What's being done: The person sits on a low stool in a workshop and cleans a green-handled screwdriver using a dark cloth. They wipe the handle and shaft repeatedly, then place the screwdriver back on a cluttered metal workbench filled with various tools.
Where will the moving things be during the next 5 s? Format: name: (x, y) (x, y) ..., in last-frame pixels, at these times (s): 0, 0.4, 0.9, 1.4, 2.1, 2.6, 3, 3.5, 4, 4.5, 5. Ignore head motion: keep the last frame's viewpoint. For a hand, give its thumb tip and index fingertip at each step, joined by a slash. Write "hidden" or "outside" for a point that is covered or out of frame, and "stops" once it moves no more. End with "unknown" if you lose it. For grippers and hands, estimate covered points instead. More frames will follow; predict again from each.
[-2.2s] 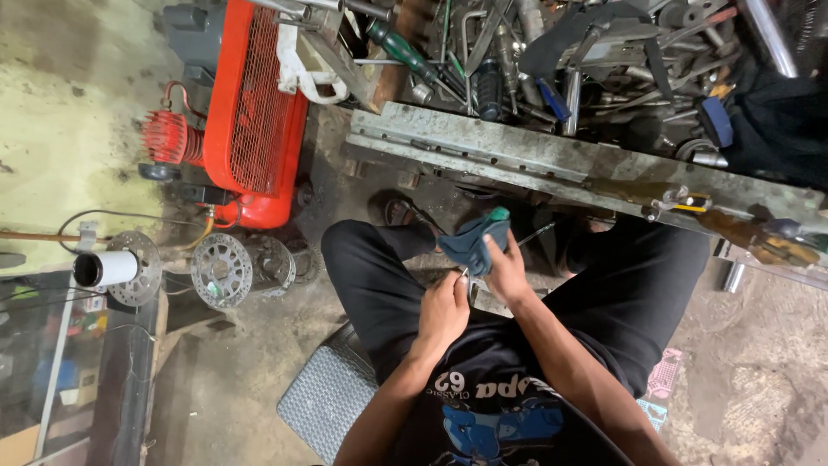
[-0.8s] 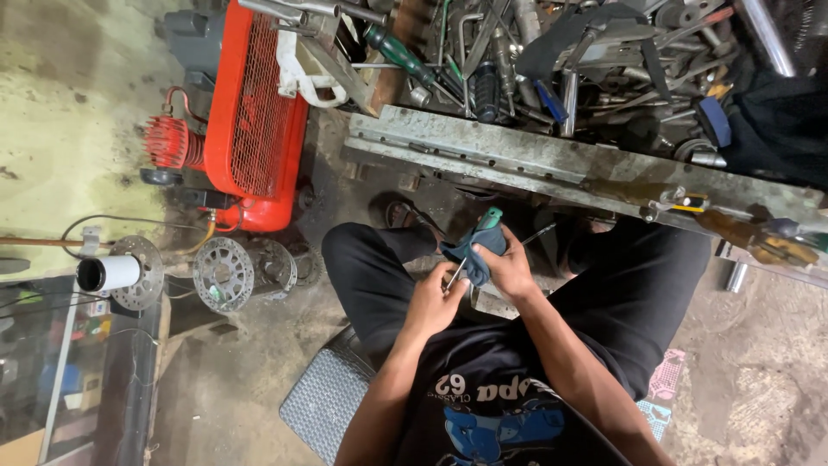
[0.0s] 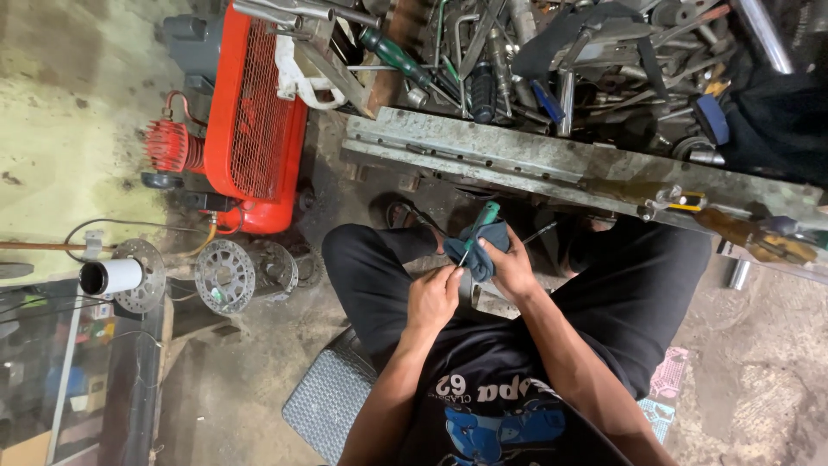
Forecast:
green-handled screwdriver: (476, 232) (475, 233) (480, 235) (476, 236) (475, 237) (476, 239) (474, 238) (478, 235) (477, 236) (485, 248) (473, 232)
dark blue cloth: (477, 251) (478, 252) (480, 255) (481, 255) (481, 255) (481, 257) (482, 256) (484, 252) (482, 254) (511, 231) (469, 255)
left hand: (460, 269)/(458, 270) (458, 272)/(463, 277) (464, 275)/(468, 277) (459, 272)/(459, 273) (457, 275)/(462, 285) (460, 276)/(468, 286) (455, 270)/(451, 266) (458, 270)/(458, 270) (461, 272)/(466, 275) (463, 277)/(461, 280) (458, 274)/(458, 276)
right hand: (482, 241)/(483, 225) (484, 243)/(479, 229) (484, 244)/(485, 231) (479, 248)/(482, 232) (481, 249)/(483, 234) (479, 251)/(481, 233) (475, 248)/(483, 234) (479, 245)/(489, 216) (488, 239)/(493, 212) (505, 227)/(514, 209) (479, 244)/(486, 225)

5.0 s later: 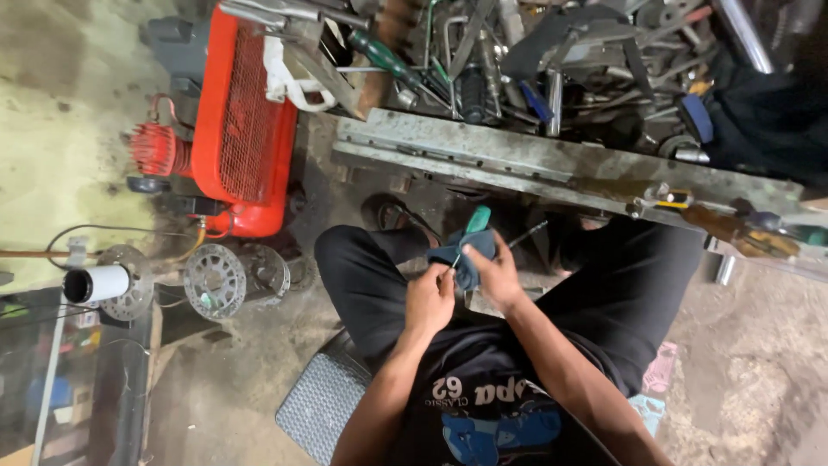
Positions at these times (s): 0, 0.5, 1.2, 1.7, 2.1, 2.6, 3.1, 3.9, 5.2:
green-handled screwdriver: (470, 233) (488, 250) (491, 260) (493, 223) (477, 263) (484, 256) (493, 264) (493, 257) (497, 264)
dark blue cloth: (466, 256) (498, 232) (488, 246) (477, 243) (486, 241) (493, 236) (517, 232) (505, 232) (521, 231)
left hand: (455, 275)/(455, 278) (468, 280)/(465, 281) (475, 279)/(473, 280) (471, 271)/(467, 273) (468, 277)/(464, 281) (469, 279)/(468, 280) (473, 291)/(475, 294) (468, 286)/(471, 286) (469, 292)/(472, 302)
right hand: (476, 245)/(482, 226) (522, 224)/(511, 213) (492, 240)/(507, 213) (484, 255)/(485, 236) (492, 242)/(504, 227) (511, 228)/(501, 228) (527, 225)/(513, 226) (518, 230)/(513, 229) (541, 226)/(519, 221)

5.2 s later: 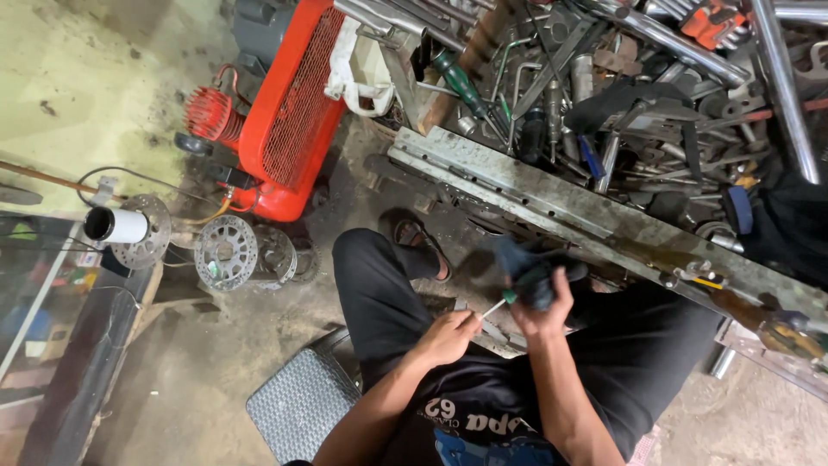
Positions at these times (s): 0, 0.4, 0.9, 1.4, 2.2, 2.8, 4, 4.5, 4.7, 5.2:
green-handled screwdriver: (507, 298) (499, 295) (447, 301) (442, 304) (439, 278) (475, 325) (427, 299) (453, 288) (453, 285) (453, 279)
dark blue cloth: (536, 272) (504, 284) (470, 299) (465, 321) (472, 310) (490, 297) (455, 306) (471, 321) (479, 317) (473, 313)
left hand: (476, 319)/(475, 330) (485, 313)/(483, 318) (433, 302)/(424, 304) (433, 307)/(418, 300) (454, 291)/(455, 289) (470, 334)/(465, 334) (434, 304)/(429, 275) (456, 296)/(453, 268) (457, 292)/(453, 264) (473, 290)/(454, 266)
right hand: (556, 271)/(535, 262) (517, 283)/(513, 260) (467, 316)/(471, 278) (458, 333)/(456, 310) (470, 296)/(468, 295) (507, 274)/(494, 273) (451, 314)/(461, 277) (489, 301)/(468, 288) (516, 281)/(474, 284) (472, 302)/(466, 284)

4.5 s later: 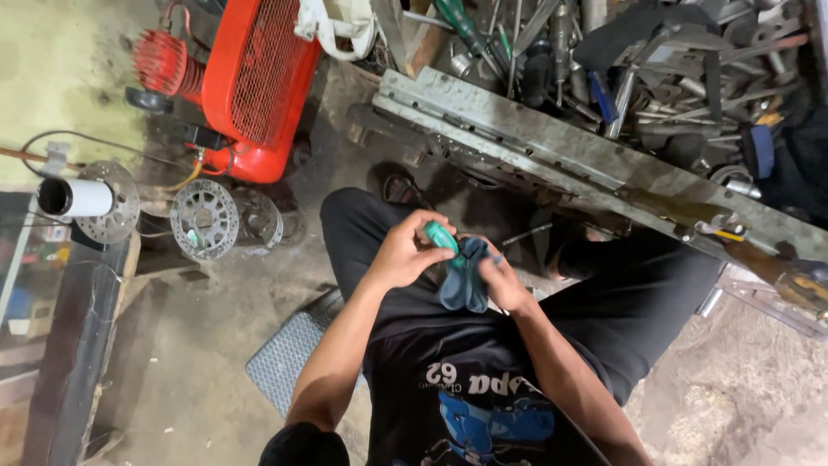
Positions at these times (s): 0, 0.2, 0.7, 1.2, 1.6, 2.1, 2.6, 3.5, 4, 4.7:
green-handled screwdriver: (446, 243) (446, 240) (446, 234) (443, 232) (460, 236) (455, 231) (447, 223) (449, 230) (339, 194) (479, 245)
dark blue cloth: (466, 276) (473, 271) (468, 268) (470, 269) (472, 272) (467, 268) (464, 258) (465, 266) (470, 265) (498, 230)
left hand: (450, 252)/(446, 223) (450, 248)/(445, 218) (467, 245)/(446, 220) (462, 244)/(457, 224) (460, 240)/(458, 219) (466, 233)/(452, 219) (457, 229)/(436, 229) (452, 225)/(435, 218) (308, 182)/(295, 174) (471, 266)/(472, 226)
right hand: (484, 255)/(462, 242) (512, 232)/(467, 238) (466, 257)/(459, 238) (460, 262)/(465, 237) (460, 266)/(461, 240) (458, 263)/(460, 244) (454, 257)/(466, 246) (456, 259)/(462, 254) (470, 248)/(468, 248) (535, 218)/(513, 202)

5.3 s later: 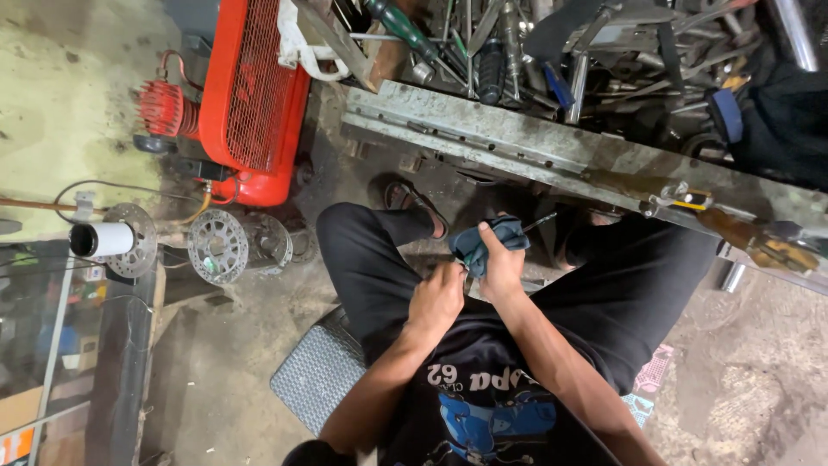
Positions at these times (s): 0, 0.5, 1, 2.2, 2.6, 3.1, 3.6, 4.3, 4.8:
green-handled screwdriver: (464, 265) (467, 256) (413, 190) (350, 14) (348, 27) (345, 14) stops
dark blue cloth: (486, 242) (469, 243) (478, 235) (471, 237) (472, 237) (474, 237) (471, 241) (478, 240) (477, 237)
left hand: (463, 276)/(455, 276) (446, 276)/(444, 278) (391, 216)/(401, 184) (400, 38)/(389, 51) (394, 37)/(385, 68) (395, 47)/(387, 60) (448, 23)/(461, 8) (431, 26)/(429, 23) (407, 51)/(407, 28)
right hand: (484, 228)/(494, 217) (502, 218)/(480, 219) (499, 212)/(483, 214) (488, 214)/(476, 213) (488, 214)/(475, 213) (489, 215)/(476, 211) (487, 218)/(473, 215) (492, 218)/(480, 212) (492, 217)/(480, 212)

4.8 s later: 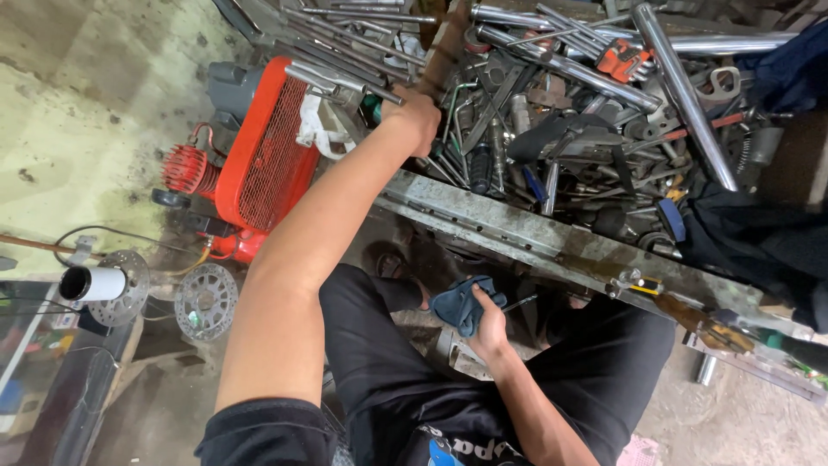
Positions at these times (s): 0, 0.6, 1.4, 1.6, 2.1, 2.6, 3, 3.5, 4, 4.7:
dark blue cloth: (463, 304) (462, 306) (459, 307) (459, 308) (459, 307) (460, 305) (460, 305) (461, 305) (465, 307) (441, 307)
L-shaped metal hex key: hidden hidden hidden hidden hidden hidden hidden (397, 198) (357, 218) hidden
left hand: (415, 143)/(416, 125) (432, 140)/(426, 125) (425, 205)/(405, 193) (431, 210)/(406, 190) (423, 211)/(404, 187) (405, 211)/(393, 195) (397, 210)/(391, 208) (379, 203)/(387, 193) (324, 235)/(325, 223) (416, 301)/(423, 293)
right hand: (477, 286)/(467, 281) (476, 287)/(466, 280) (474, 288)/(462, 285) (473, 288)/(461, 287) (475, 288)/(463, 288) (475, 287)/(465, 282) (475, 286)/(463, 284) (474, 288)/(464, 287) (476, 304)/(470, 292) (447, 302)/(442, 265)

